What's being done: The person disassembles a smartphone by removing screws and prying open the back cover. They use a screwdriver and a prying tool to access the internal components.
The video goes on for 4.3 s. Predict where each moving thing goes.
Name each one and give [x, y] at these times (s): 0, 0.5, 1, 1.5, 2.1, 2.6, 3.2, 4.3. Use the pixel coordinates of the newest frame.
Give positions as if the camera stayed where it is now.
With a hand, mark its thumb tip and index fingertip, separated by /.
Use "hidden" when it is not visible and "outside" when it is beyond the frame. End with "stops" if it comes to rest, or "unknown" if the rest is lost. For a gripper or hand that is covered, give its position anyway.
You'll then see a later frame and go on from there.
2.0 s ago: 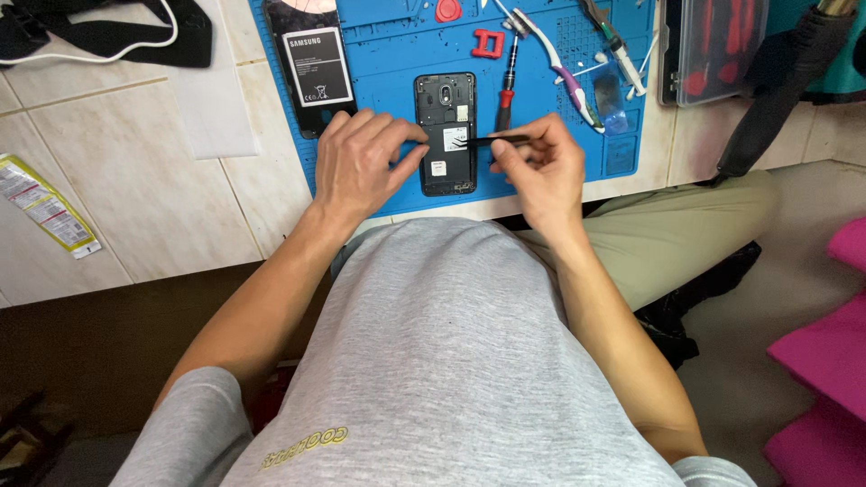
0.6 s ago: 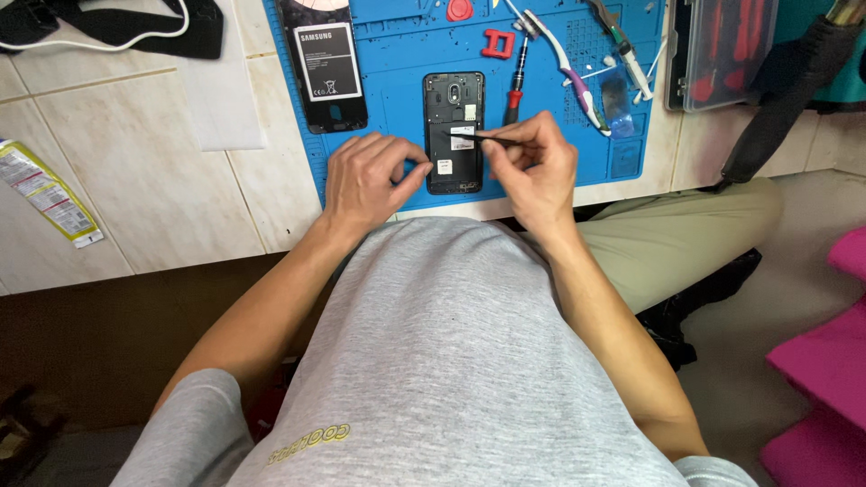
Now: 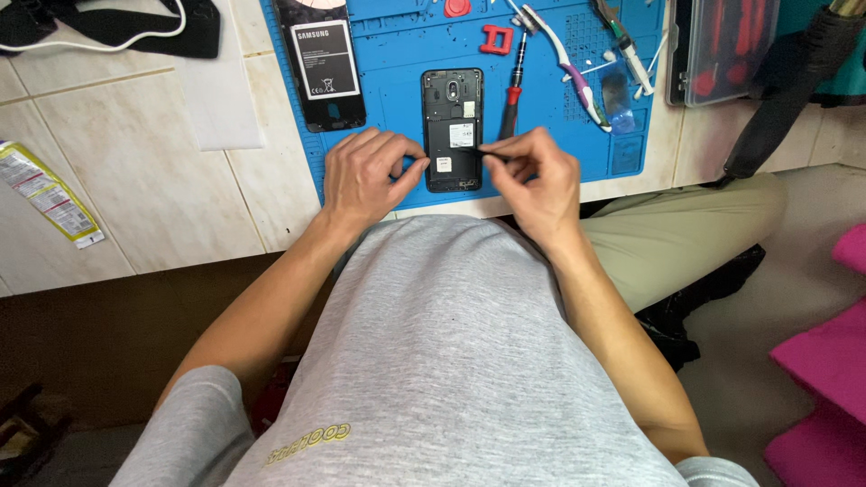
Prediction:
black curved tweezers: [495, 154] [478, 160] [477, 164] [474, 167] [464, 172] [485, 160] [468, 173] [493, 151]
right hand: [488, 157]/[501, 153] [477, 163]/[487, 160] [472, 165]/[482, 163] [469, 168]/[480, 167] [459, 174]/[469, 173] [478, 161]/[489, 159] [460, 172]/[467, 170] [492, 155]/[512, 149]

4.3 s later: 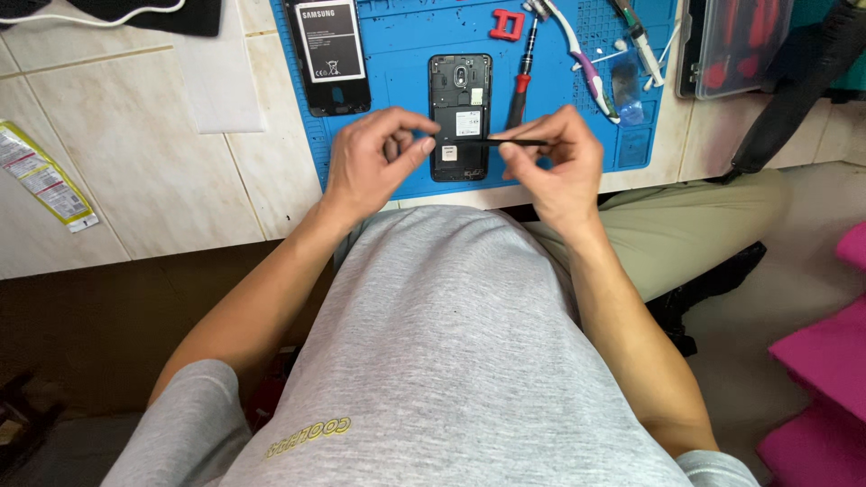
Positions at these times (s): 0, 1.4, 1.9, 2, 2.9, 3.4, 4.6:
black curved tweezers: [502, 141] [506, 141] [504, 143] [504, 145] [499, 156] [504, 162] [522, 129]
left hand: [427, 144]/[430, 132] [450, 123]/[454, 127] [451, 124]/[455, 124] [451, 128]/[453, 127] [453, 127]/[453, 126] [474, 116]/[473, 112] [497, 112]/[511, 111]
right hand: [501, 146]/[521, 140] [506, 145]/[528, 144] [504, 145]/[524, 145] [500, 146]/[520, 149] [492, 156]/[511, 165] [496, 163]/[517, 180] [522, 137]/[545, 157]

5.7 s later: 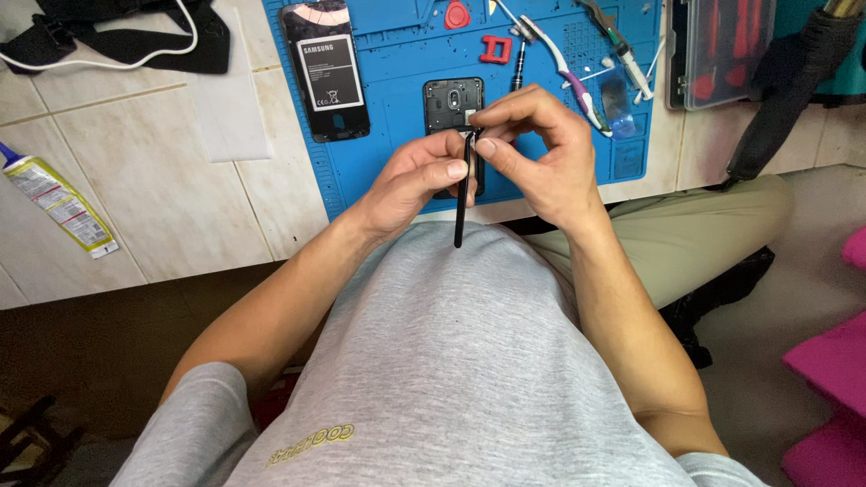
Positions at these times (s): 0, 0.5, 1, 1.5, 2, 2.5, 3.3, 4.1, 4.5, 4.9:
black curved tweezers: [463, 189] [448, 195] [426, 193] [423, 141] [409, 131] [410, 129] [408, 153] [381, 201] stops
red and black precision screwdriver: [520, 70] [520, 70] [520, 70] [520, 70] [520, 70] [520, 70] [520, 70] [499, 118] [516, 129] [517, 154]
left hand: [465, 167]/[460, 173] [460, 172]/[465, 173] [445, 174]/[451, 181] [434, 165]/[440, 128] [435, 139]/[440, 143] [435, 139]/[437, 145] [437, 164]/[434, 159] [413, 194]/[407, 194] [414, 194]/[408, 193] [411, 185]/[408, 190]
right hand: [479, 138]/[481, 119] [468, 148]/[472, 127] [464, 160]/[464, 157] [460, 147]/[463, 143] [461, 157]/[463, 148] [454, 159]/[457, 159] [456, 175]/[456, 174] [500, 88]/[527, 93] [552, 94]/[550, 88] [552, 139]/[566, 94]

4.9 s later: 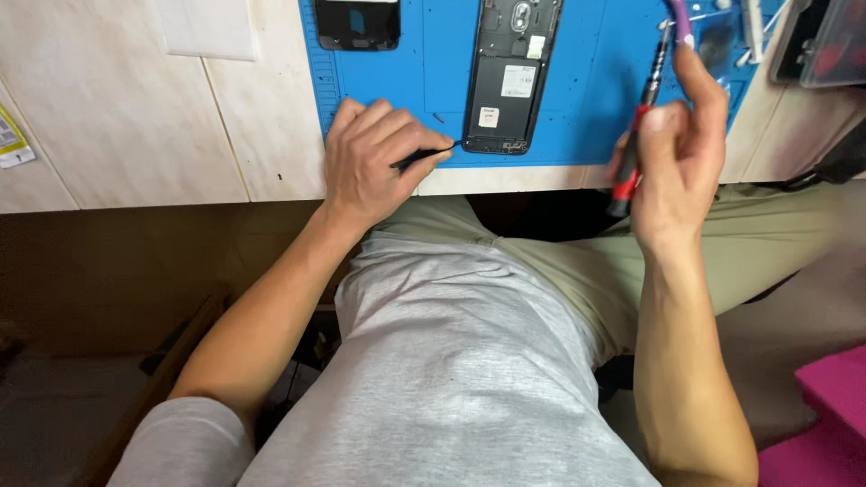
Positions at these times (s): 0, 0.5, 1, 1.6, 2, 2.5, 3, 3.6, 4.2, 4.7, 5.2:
red and black precision screwdriver: [639, 129] [598, 171] [550, 188] [524, 192] [521, 187] stops
right hand: [658, 110]/[686, 50] [602, 172]/[610, 161] [563, 206]/[566, 196] [521, 206]/[540, 203] [520, 201]/[540, 201] [520, 200]/[530, 201] [524, 201]/[535, 204] [526, 197]/[547, 201] [523, 196]/[544, 201] stops

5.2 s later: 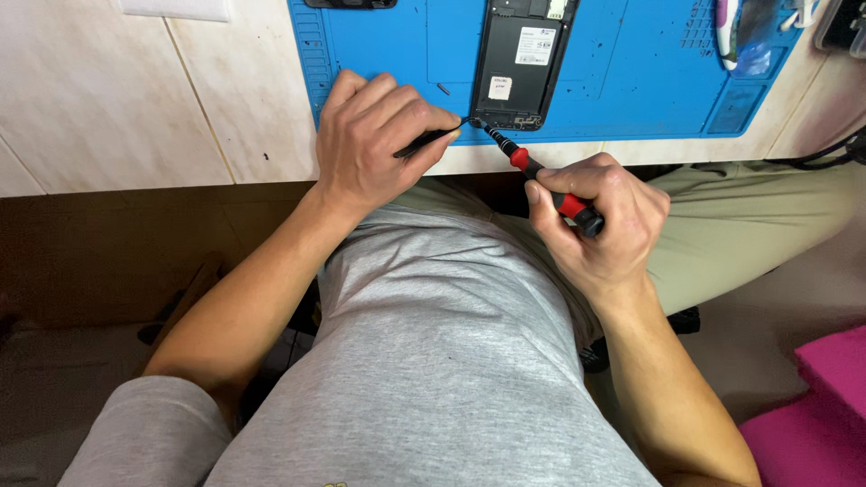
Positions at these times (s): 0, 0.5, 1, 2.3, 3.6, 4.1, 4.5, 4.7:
black curved tweezers: [426, 138] [426, 137] [426, 138] [423, 131] [470, 94] [483, 109] [487, 103] [481, 95]
red and black precision screwdriver: [536, 172] [535, 170] [536, 168] [645, 154] [726, 184] [702, 190] [704, 189] [731, 192]
left hand: [460, 118]/[448, 125] [461, 120]/[449, 123] [455, 119]/[443, 127] [497, 132]/[501, 96] [565, 120]/[546, 118] [562, 135]/[539, 119] [567, 130]/[546, 121] [565, 137]/[553, 124]
right hand: [534, 174]/[554, 184] [534, 170]/[554, 182] [535, 170]/[556, 179] [710, 155]/[706, 161] [784, 193]/[786, 183] [741, 197]/[765, 194] [743, 195]/[761, 191] [786, 201]/[794, 190]

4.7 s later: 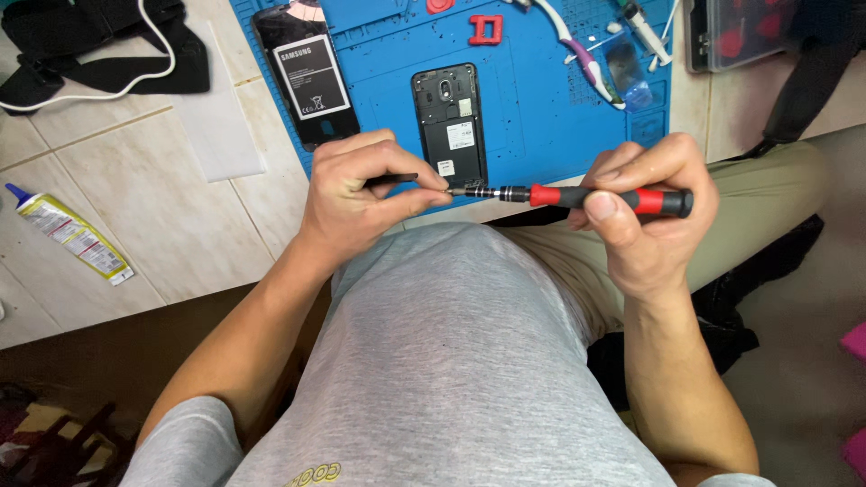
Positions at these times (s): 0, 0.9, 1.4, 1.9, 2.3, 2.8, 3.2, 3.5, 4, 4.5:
black curved tweezers: [387, 179] [385, 177] [386, 178] [385, 179] [395, 184] [402, 168] [425, 140] [456, 144] hidden hidden
red and black precision screwdriver: [568, 198] [585, 196] [584, 199] [581, 198] [575, 203] [551, 178] [581, 170] [611, 155] [627, 118] [601, 117]
left hand: [453, 190]/[439, 184] [460, 192]/[441, 187] [460, 195]/[442, 187] [456, 194]/[442, 187] [456, 191]/[442, 190] [455, 188]/[440, 171] [440, 144]/[429, 140] [431, 132]/[484, 122] [434, 177]/[477, 110] [467, 166]/[428, 105]
right hand: [594, 195]/[618, 186] [638, 190]/[644, 183] [636, 195]/[649, 188] [627, 194]/[643, 184] [601, 199]/[625, 194] [572, 177]/[611, 160] [603, 163]/[635, 156] [637, 144]/[668, 143] [651, 122]/[698, 106] [619, 127]/[638, 117]

